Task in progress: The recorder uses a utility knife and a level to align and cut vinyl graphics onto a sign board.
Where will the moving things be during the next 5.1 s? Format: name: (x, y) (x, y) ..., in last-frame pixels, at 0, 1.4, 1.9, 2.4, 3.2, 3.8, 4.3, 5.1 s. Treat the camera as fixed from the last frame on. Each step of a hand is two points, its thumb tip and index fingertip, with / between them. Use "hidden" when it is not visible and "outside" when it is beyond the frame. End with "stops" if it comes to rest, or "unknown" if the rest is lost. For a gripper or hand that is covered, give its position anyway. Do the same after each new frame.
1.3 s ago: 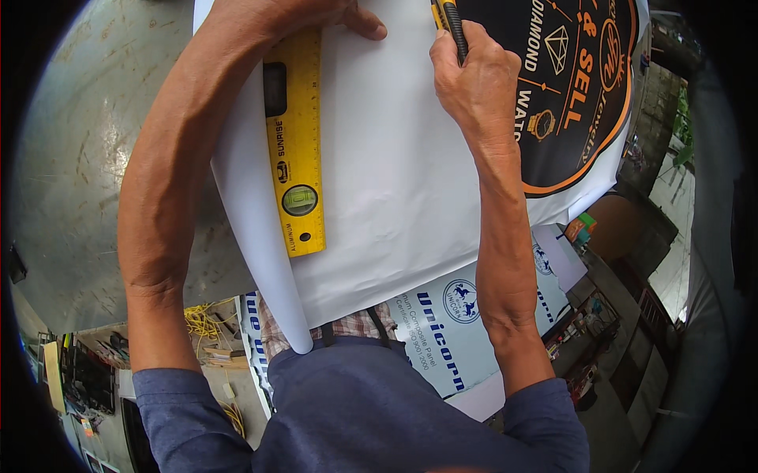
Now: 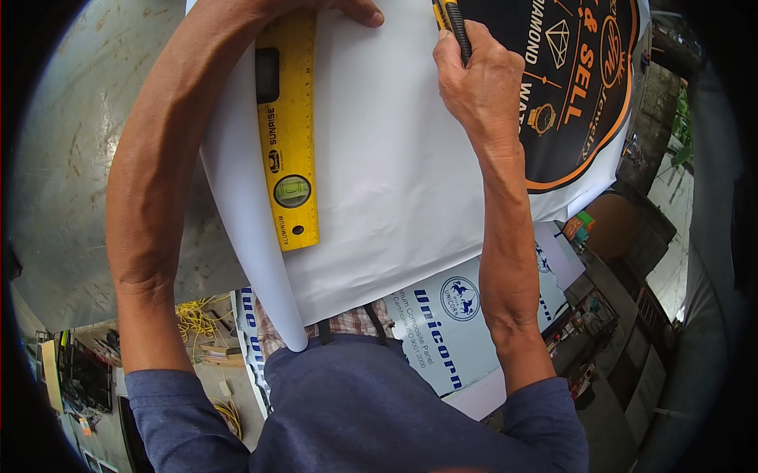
yellow and black utility knife: (454, 24) (444, 11) (453, 23) (453, 26) (455, 32) (456, 35) (458, 39) (459, 44)
left hand: (364, 13)/outside (387, 54)/(396, 8) (423, 77)/(405, 17) (424, 76)/(406, 18) (428, 88)/(407, 19) (430, 89)/(408, 17) (427, 89)/(407, 16) (433, 97)/(405, 16)
right hand: (448, 36)/(454, 54) (443, 17)/(448, 35) (451, 40)/(459, 56) (449, 46)/(460, 63) (453, 46)/(461, 63) (450, 46)/(456, 62) (451, 51)/(457, 65) (453, 59)/(459, 71)

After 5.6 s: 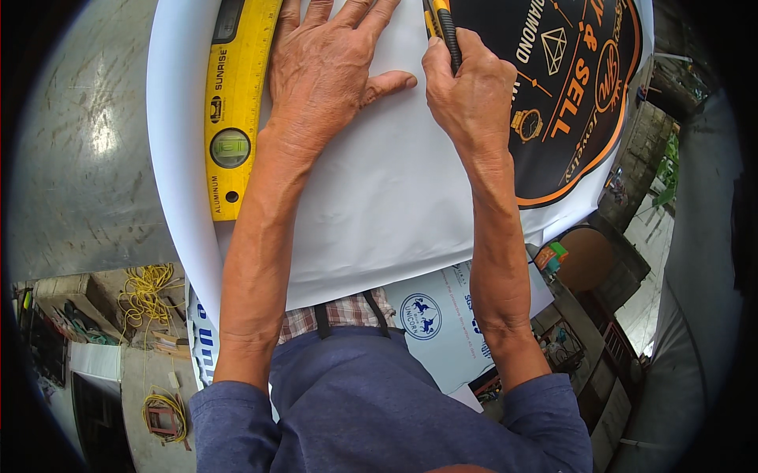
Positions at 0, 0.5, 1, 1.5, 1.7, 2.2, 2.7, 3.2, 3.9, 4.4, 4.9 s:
yellow and black utility knife: (445, 27) (445, 32) (446, 37) (446, 41) (446, 42) (495, 107) (494, 118) (481, 175) (505, 148) (505, 150) (503, 154)
right hand: (438, 43)/(446, 62) (439, 49)/(447, 68) (440, 54)/(449, 75) (441, 59)/(449, 80) (441, 59)/(449, 79) (503, 103)/(486, 106) (501, 110)/(483, 120) (489, 169)/(473, 172) (512, 145)/(495, 146) (511, 151)/(492, 151) (510, 153)/(492, 149)

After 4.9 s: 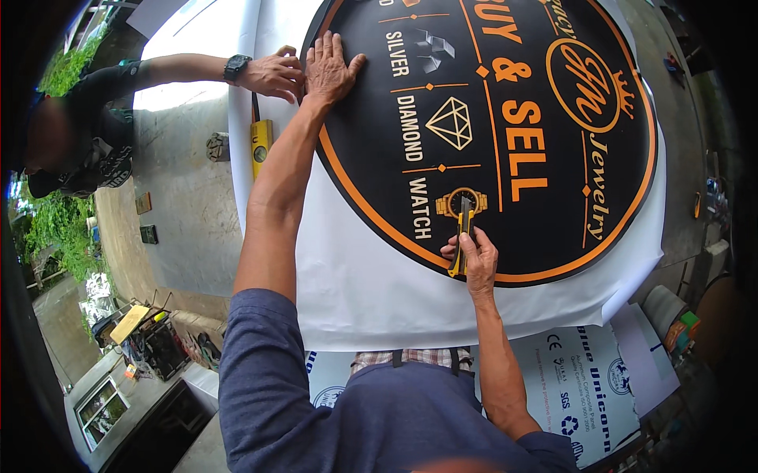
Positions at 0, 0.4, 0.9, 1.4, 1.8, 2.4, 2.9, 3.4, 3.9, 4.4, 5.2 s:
yellow and black utility knife: (462, 235) (462, 234) (463, 234) (461, 234) (461, 235) (375, 228) (330, 198) (329, 198) (329, 196) (319, 200) (414, 211)
left hand: (361, 54)/(334, 31) (323, 38)/(316, 35) (310, 30)/(304, 32) (310, 42)/(302, 42) (280, 37)/(289, 39) (347, 189)/(337, 169) (350, 190)/(335, 169) unknown
right hand: (463, 233)/(455, 234) (462, 233)/(454, 234) (461, 236)/(453, 235) (461, 234)/(453, 232) (462, 232)/(455, 233) (392, 219)/(397, 215) (356, 190)/(365, 192) (355, 189)/(364, 189) (354, 187)/(366, 188) (350, 190)/(364, 197) (435, 194)/(436, 192)

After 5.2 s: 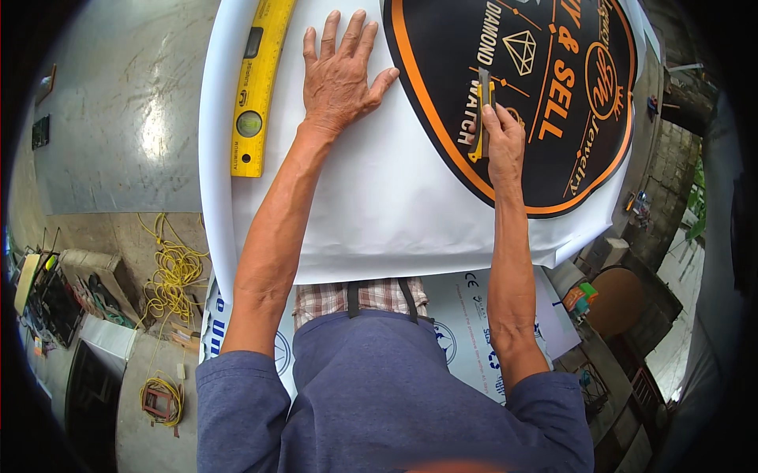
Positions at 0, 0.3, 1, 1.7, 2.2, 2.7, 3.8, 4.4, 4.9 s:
yellow and black utility knife: (483, 114) (493, 122) (506, 147) stops
left hand: (394, 69)/(375, 26) (386, 73)/(367, 30) (353, 129)/(328, 95) (375, 212)/(354, 245) (370, 270)/(342, 296) (393, 291)/(377, 299) (342, 284)/(341, 287) (475, 430)/(259, 339) (337, 291)/(331, 276)
right hand: (485, 106)/(475, 104) (485, 122)/(486, 108) (644, 247)/(629, 258) (650, 217)/(635, 236) (678, 248)/(658, 257) (693, 316)/(669, 319) (674, 368)/(643, 359) (571, 339)/(456, 118) (512, 253)/(483, 252)

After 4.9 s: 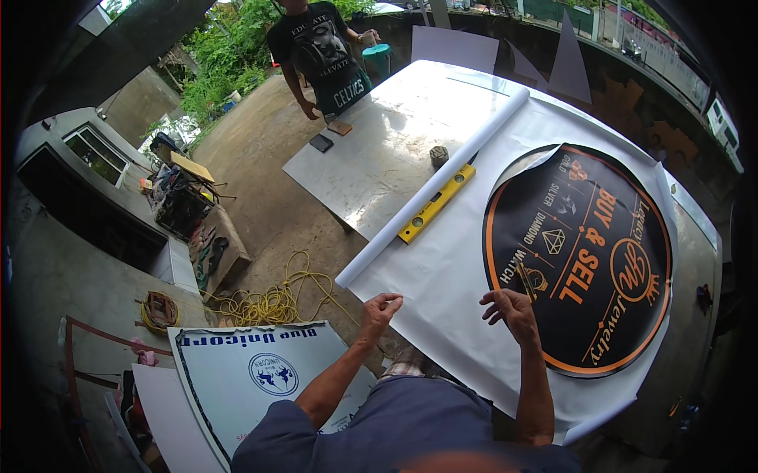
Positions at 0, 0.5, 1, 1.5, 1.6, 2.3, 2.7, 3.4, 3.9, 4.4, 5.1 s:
left hand: (400, 301)/(402, 300) (383, 374)/(385, 383) (385, 328)/(387, 317) (404, 360)/(416, 346) (396, 358)/(409, 343) (400, 351)/(412, 341) (401, 360)/(412, 359) (553, 413)/(574, 407) (543, 435)/(575, 422) (550, 423)/(577, 419) (556, 426)/(577, 426)
right hand: (497, 292)/(484, 301) (459, 369)/(465, 380) (440, 254)/(456, 273) (412, 217)/(422, 217) (418, 199)/(424, 204) (475, 250)/(475, 252) (530, 281)/(526, 290) (564, 282)/(558, 288) (560, 283)/(554, 288) (559, 284)/(552, 289) (555, 284)/(548, 288)

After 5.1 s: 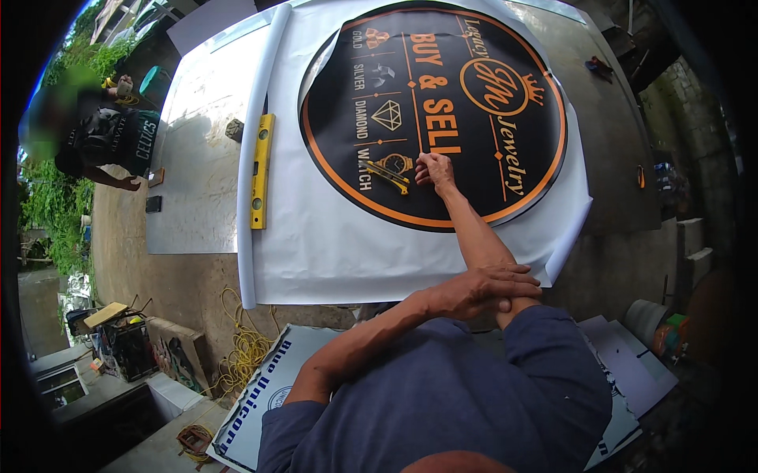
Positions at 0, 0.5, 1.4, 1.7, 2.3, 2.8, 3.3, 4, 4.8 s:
yellow and black utility knife: (386, 174) (386, 174) (391, 184) (373, 197) (319, 173) (311, 166) (348, 183) (392, 202) (392, 202)
left hand: (512, 308)/(537, 292) (492, 313)/(539, 294) (337, 221)/(333, 206) (319, 193)/(308, 175) (323, 181)/(314, 165) (323, 183)/(313, 167) (314, 185)/(306, 167) (306, 180)/(297, 164) (320, 176)/(312, 160)
right hand: (422, 155)/(418, 164) (419, 158)/(415, 166) (392, 195)/(399, 184) (380, 205)/(384, 197) (328, 171)/(338, 168) (323, 167)/(332, 164) (354, 184)/(361, 184) (630, 283)/(655, 288) (659, 380)/(671, 383)

